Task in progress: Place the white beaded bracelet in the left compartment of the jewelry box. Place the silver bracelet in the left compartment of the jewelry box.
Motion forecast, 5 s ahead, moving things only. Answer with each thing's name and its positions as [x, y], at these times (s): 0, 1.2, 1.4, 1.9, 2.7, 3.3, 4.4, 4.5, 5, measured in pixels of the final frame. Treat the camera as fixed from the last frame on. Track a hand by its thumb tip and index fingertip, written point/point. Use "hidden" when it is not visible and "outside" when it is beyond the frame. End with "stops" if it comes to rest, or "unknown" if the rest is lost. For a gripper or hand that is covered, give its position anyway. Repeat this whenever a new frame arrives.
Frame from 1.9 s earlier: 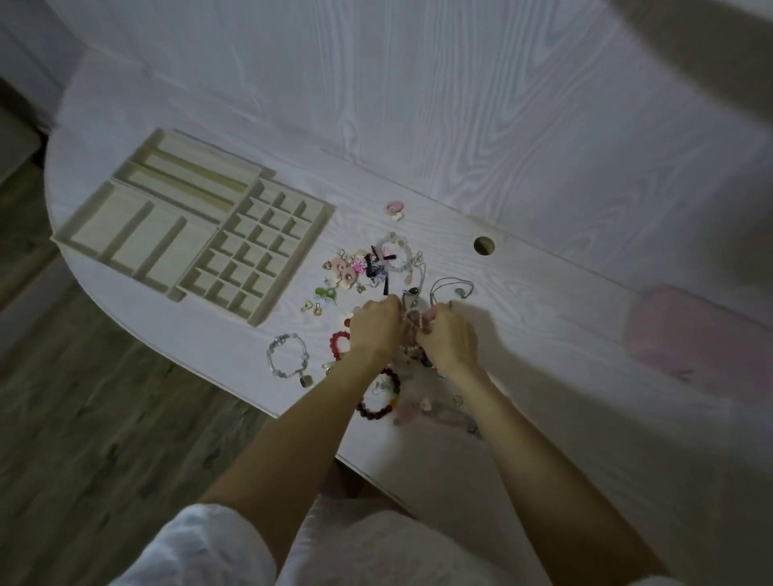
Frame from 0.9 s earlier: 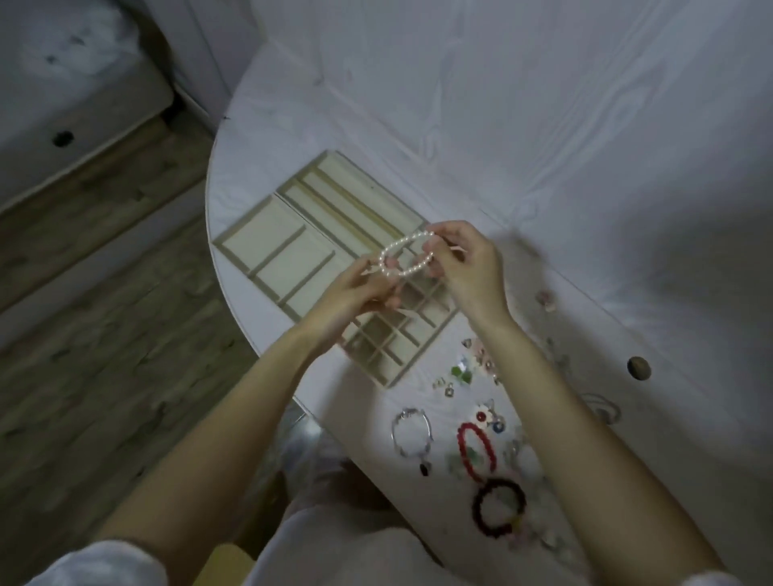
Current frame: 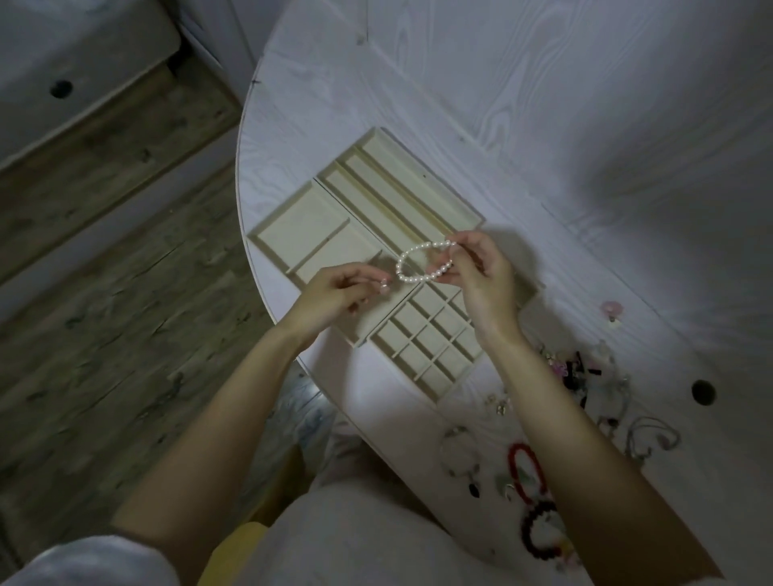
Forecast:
white pearl bracelet: [426, 261] [601, 398] [660, 428] [524, 381] [362, 305] [353, 316] stops
silver bracelet: [459, 452] [459, 452] [459, 452] [459, 452] [459, 452] [459, 452] [473, 447] [475, 435] [377, 284]
left hand: [376, 287]/[389, 278] [573, 367]/[577, 367] [556, 395]/[554, 405] [494, 369]/[497, 352] [349, 324]/[352, 312] [348, 335]/[351, 326] [455, 445]/[449, 446] [455, 436]/[451, 436] [350, 287]/[354, 285]
right hand: [451, 251]/[446, 241] [585, 407]/[619, 361] [646, 432]/[673, 394] [540, 376]/[547, 355] [390, 289]/[377, 278] [372, 306]/[353, 290] [497, 441]/[497, 437] [496, 433]/[499, 433] [397, 273]/[399, 274]

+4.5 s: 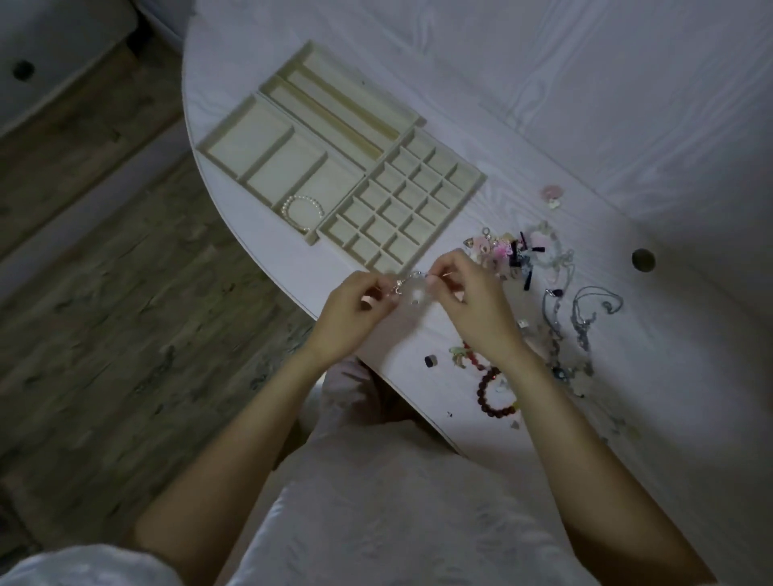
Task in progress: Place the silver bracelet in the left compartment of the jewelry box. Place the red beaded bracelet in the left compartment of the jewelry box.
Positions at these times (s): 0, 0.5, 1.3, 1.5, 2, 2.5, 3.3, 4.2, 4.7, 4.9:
silver bracelet: [413, 289] [312, 165] [323, 184] [329, 182] stops
red beaded bracelet: [473, 358] [473, 358] [473, 358] [473, 358] [473, 358] [473, 358] [494, 326] [452, 256] [271, 156] [259, 156]
left hand: [395, 293]/[393, 297] [288, 171]/[288, 162] [308, 197]/[317, 194] [309, 191]/[317, 193] [307, 190]/[312, 187] [353, 194]/[358, 196] [483, 305]/[472, 306] [429, 254]/[433, 242] [260, 170]/[254, 167] [250, 181]/[251, 177]
right hand: [428, 278]/[430, 277] [331, 154]/[331, 150] [367, 186]/[336, 180] [370, 179]/[339, 178] [376, 186]/[350, 180] [424, 210]/[415, 202] [514, 319]/[518, 318] [472, 262]/[471, 251] [289, 148]/[288, 139] [276, 148]/[269, 136]

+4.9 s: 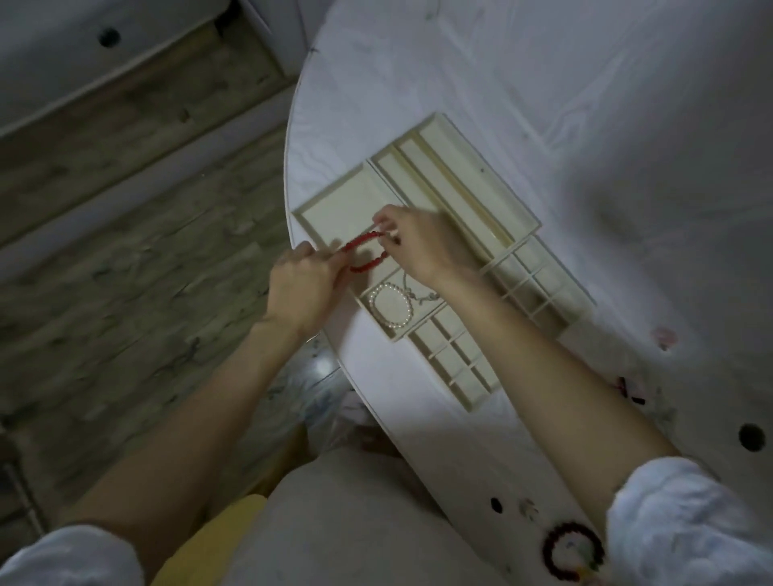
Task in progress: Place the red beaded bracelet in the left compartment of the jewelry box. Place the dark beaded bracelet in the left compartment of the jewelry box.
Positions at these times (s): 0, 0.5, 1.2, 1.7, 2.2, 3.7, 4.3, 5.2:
red beaded bracelet: [365, 251] [364, 266] [355, 264] [358, 264] [358, 264] [363, 271] stops
dark beaded bracelet: [572, 552] [572, 552] [572, 552] [572, 552] [572, 552] [660, 536] [395, 241] [392, 235]
left hand: [345, 268]/[347, 263] [353, 276]/[350, 276] [350, 285]/[347, 280] [351, 285]/[352, 278] [354, 276]/[359, 267] [643, 527]/[663, 504] [375, 244]/[364, 224] [396, 253]/[395, 243]
right hand: [380, 237]/[375, 220] [377, 277]/[367, 277] [362, 262]/[371, 243] [389, 244]/[375, 234] [379, 254]/[373, 237] [683, 525]/[697, 520] [412, 249]/[423, 229] [414, 243]/[416, 242]

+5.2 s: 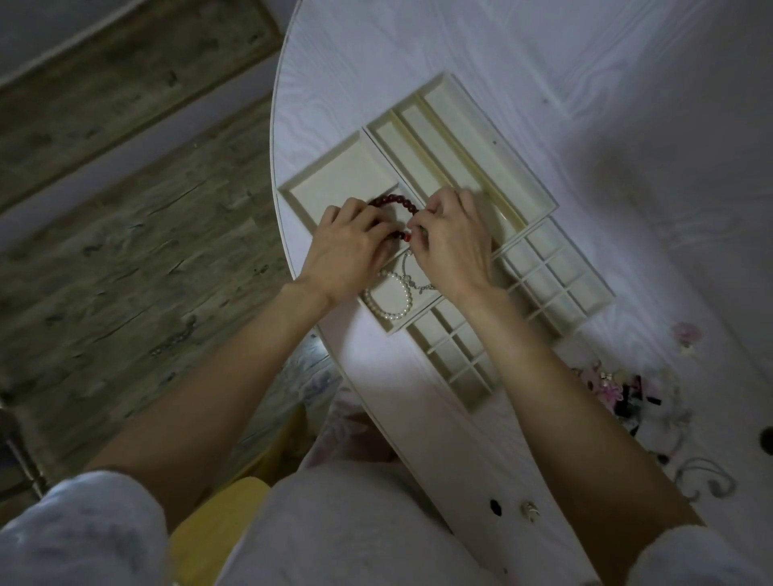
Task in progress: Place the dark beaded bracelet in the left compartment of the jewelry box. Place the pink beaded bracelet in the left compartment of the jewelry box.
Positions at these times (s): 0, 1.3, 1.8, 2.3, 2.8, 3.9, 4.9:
pale pink beaded bracelet: hidden hidden hidden [669, 557] [655, 549] [698, 508] [404, 226]
left hand: [396, 238]/[395, 226] [371, 253]/[382, 234] [376, 253]/[381, 228] [510, 384]/[530, 373] [636, 497]/[617, 469] [637, 474]/[639, 468] [375, 220]/[387, 224]
right hand: [416, 227]/[420, 225] [421, 226]/[416, 221] [415, 234]/[414, 222] [579, 405]/[560, 387] [641, 529]/[647, 525] [717, 477]/[732, 476] [429, 218]/[436, 208]

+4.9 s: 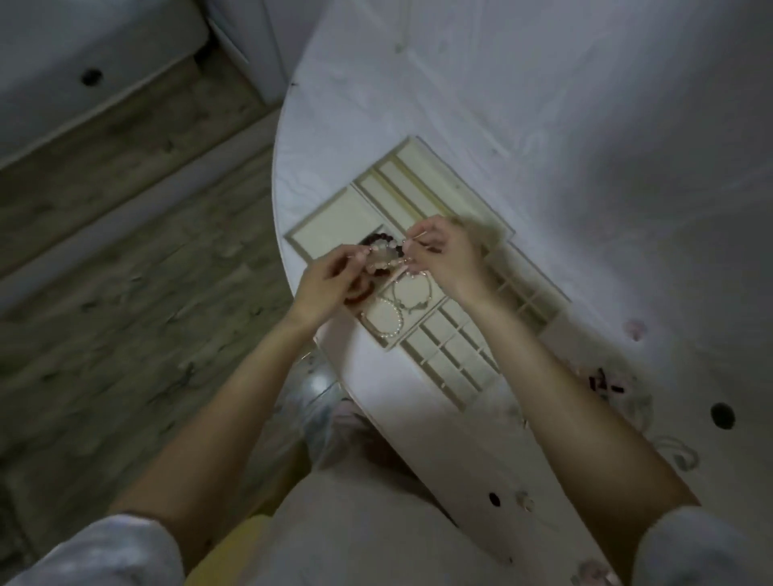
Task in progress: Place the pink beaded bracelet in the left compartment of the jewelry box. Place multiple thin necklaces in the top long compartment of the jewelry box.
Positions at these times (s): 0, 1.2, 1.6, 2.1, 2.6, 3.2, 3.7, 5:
pale pink beaded bracelet: [385, 255] [341, 217] stops
pale green-white beaded bracelet: [609, 374] [609, 374] [609, 374] [609, 374] [609, 374] [609, 374] [616, 373] [360, 259]
left hand: [362, 253]/[371, 255] [335, 240]/[340, 211] [327, 240]/[337, 225] [327, 245]/[333, 229] [499, 345]/[497, 350] [563, 437]/[551, 417] [575, 416]/[587, 397] [335, 254]/[335, 251]
right hand: [405, 248]/[409, 239] [351, 235]/[348, 233] [358, 224]/[357, 220] [362, 222]/[358, 215] [539, 374]/[527, 371] [619, 488]/[609, 465] [632, 398]/[628, 387] [373, 258]/[381, 248]

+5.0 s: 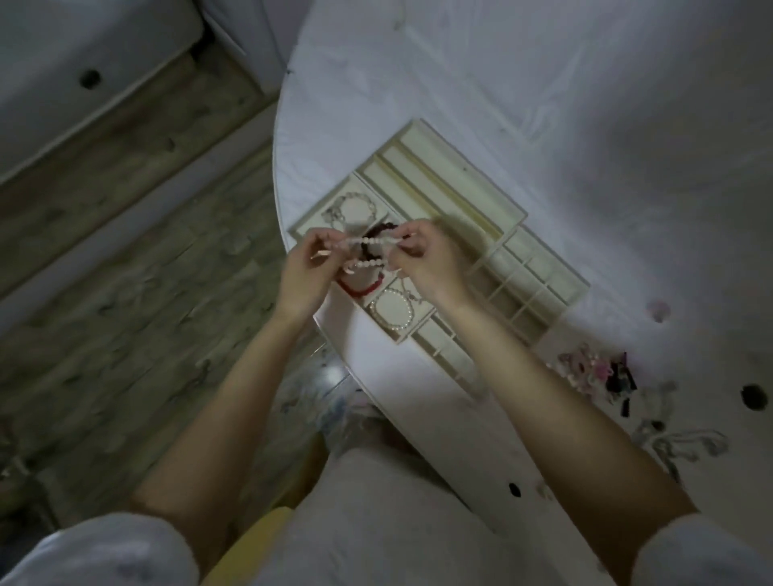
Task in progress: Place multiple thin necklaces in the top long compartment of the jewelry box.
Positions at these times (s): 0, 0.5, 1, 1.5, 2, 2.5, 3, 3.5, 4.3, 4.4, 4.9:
pale green-white beaded bracelet: [370, 251] [324, 232] [323, 239] [329, 241] [326, 236] [319, 232] stops
thin silver necklace: [688, 449] [688, 449] [688, 449] [688, 449] [688, 449] [688, 449] [688, 449] [660, 430] [683, 456] [707, 470] [657, 451]
left hand: [344, 248]/[344, 244] [299, 227]/[308, 213] [315, 264]/[319, 260] [308, 238]/[314, 231] [310, 242]/[316, 233] [471, 313]/[486, 312] [630, 428]/[635, 410] [628, 437]/[640, 419] [686, 458]/[693, 446] [706, 474]/[719, 481] [629, 429]/[632, 450]
right hand: [383, 250]/[391, 239] [341, 234]/[341, 228] [346, 246]/[342, 244] [338, 257]/[338, 256] [333, 251]/[329, 245] [506, 344]/[494, 333] [709, 476]/[706, 456] [716, 451]/[703, 443] [718, 447]/[714, 456] [761, 458]/[751, 463] [724, 479]/[712, 474]

